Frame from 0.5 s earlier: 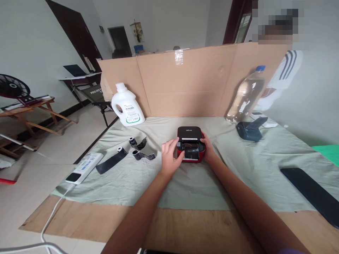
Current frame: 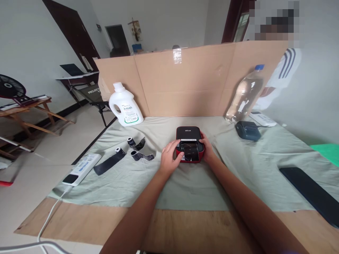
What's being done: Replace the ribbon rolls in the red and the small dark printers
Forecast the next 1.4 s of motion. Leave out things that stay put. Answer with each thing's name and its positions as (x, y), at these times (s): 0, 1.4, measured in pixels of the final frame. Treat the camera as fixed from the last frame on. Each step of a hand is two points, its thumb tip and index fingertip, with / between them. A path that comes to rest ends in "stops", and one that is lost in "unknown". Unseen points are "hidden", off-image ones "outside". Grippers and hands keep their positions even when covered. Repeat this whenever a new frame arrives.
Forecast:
red and black printer: (190, 144) (129, 123)
left hand: (181, 152)/(180, 140) (127, 132)/(122, 119)

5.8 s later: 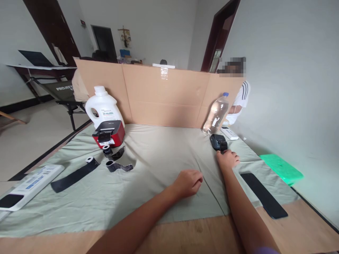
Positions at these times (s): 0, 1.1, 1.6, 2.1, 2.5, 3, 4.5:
small dark printer: (218, 143) (178, 144) (160, 148) (160, 149) (167, 149) (168, 149) (162, 146)
left hand: (199, 180)/(201, 182) (209, 203)/(213, 188) (206, 205)/(213, 189) (173, 149)/(176, 154) (161, 146)/(162, 141) (163, 148)/(162, 143) (165, 150)/(162, 142)
right hand: (219, 151)/(226, 152) (178, 149)/(186, 145) (159, 153)/(173, 146) (166, 159)/(175, 153) (167, 157)/(176, 147) (167, 157)/(175, 146) unknown

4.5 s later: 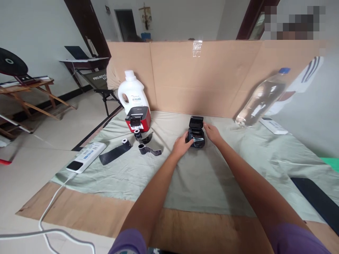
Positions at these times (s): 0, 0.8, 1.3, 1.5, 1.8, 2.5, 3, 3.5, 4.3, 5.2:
small dark printer: (196, 135) (189, 134) (183, 128) (181, 130) (178, 133) (183, 134) (211, 142) stops
black ribbon roll with long wide tail: (120, 150) (120, 150) (120, 150) (120, 150) (120, 150) (127, 133) (174, 131) (182, 122) (178, 125) (186, 127)
black ribbon roll with white core: hidden (198, 128) (161, 125) (160, 130) stops

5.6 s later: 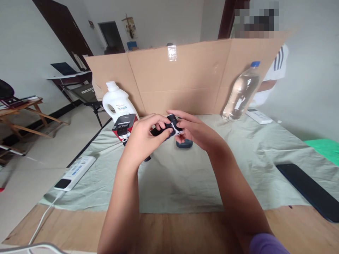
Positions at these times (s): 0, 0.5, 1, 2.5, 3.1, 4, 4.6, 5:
small dark printer: (184, 143) (184, 143) (184, 143) (184, 143) (184, 143) (179, 135) (181, 137) (182, 137)
black ribbon roll with long wide tail: (169, 126) (169, 128) (172, 138) (173, 143) (183, 138) (184, 140) hidden hidden
left hand: (170, 129)/(172, 124) (168, 128)/(172, 130) (162, 124)/(163, 125) (173, 131)/(171, 130) (168, 133)/(169, 135) (179, 140)/(177, 138) (178, 140)/(177, 135) (185, 149)/(178, 135)
right hand: (177, 125)/(167, 113) (174, 127)/(164, 116) (178, 129)/(174, 127) (175, 134)/(176, 135) (185, 129)/(183, 128) (185, 124)/(186, 122) (184, 132)/(186, 126) (191, 131)/(188, 133)

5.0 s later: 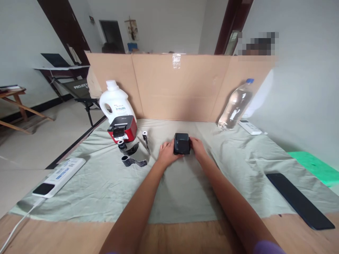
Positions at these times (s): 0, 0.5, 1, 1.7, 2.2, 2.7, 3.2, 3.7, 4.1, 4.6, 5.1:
red and black printer: (123, 129) (123, 129) (123, 129) (123, 129) (123, 128) (133, 110) (180, 142) stops
small dark printer: (182, 143) (222, 135) (240, 140) stops
left hand: (183, 155)/(176, 140) (224, 147)/(214, 134) (243, 150)/(232, 136) (107, 127)/(103, 125) (112, 129)/(113, 125) (121, 118)/(118, 104) (175, 149)/(168, 135) (176, 151)/(169, 136) (175, 151)/(169, 137) (175, 152)/(170, 142) (175, 150)/(169, 143)

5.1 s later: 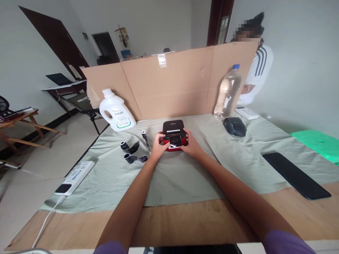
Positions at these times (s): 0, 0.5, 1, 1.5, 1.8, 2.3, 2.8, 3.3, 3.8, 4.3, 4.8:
black ribbon roll with streaked tail: hidden hidden hidden hidden hidden (175, 137) (175, 137) (174, 133) (106, 137) (101, 166) (105, 163)
left hand: (171, 142)/(165, 137) (171, 141)/(165, 137) (163, 134)/(162, 130) (164, 136)/(164, 131) (164, 135)/(164, 133) stops

